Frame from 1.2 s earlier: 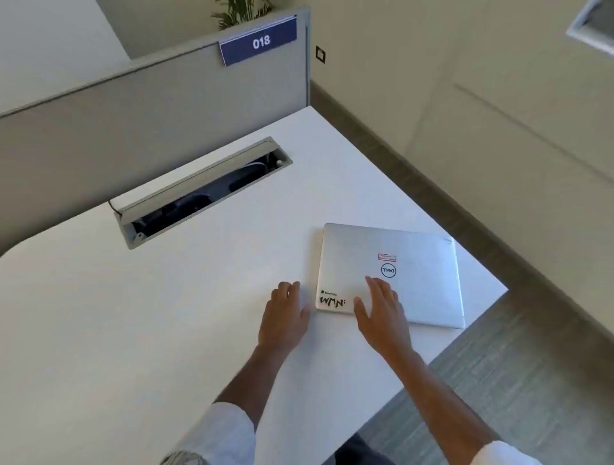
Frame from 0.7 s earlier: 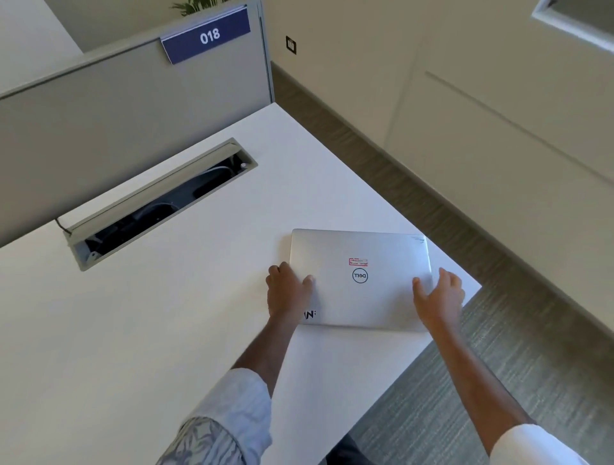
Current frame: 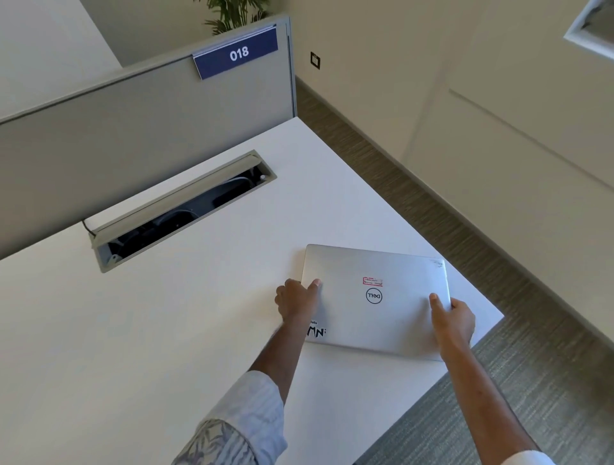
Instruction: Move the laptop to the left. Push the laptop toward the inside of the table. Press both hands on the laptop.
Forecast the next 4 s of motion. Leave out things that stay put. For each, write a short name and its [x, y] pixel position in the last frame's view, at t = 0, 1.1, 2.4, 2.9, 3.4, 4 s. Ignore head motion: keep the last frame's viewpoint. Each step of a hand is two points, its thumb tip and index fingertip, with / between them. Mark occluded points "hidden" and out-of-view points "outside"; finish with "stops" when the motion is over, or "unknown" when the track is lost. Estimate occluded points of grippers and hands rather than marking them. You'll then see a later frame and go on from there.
silver Dell laptop: [374, 299] [178, 352] [143, 370] [144, 369] [131, 378] [131, 378]
left hand: [316, 280]/[299, 290] [109, 386]/[106, 406] [71, 408]/[61, 426] [71, 408]/[60, 423] [121, 379]/[98, 356] [120, 382]/[95, 360]
right hand: [433, 294]/[435, 308] [232, 306]/[247, 299] [203, 323]/[217, 312] [202, 323]/[218, 313] [136, 373]/[137, 334] [139, 368]/[140, 331]

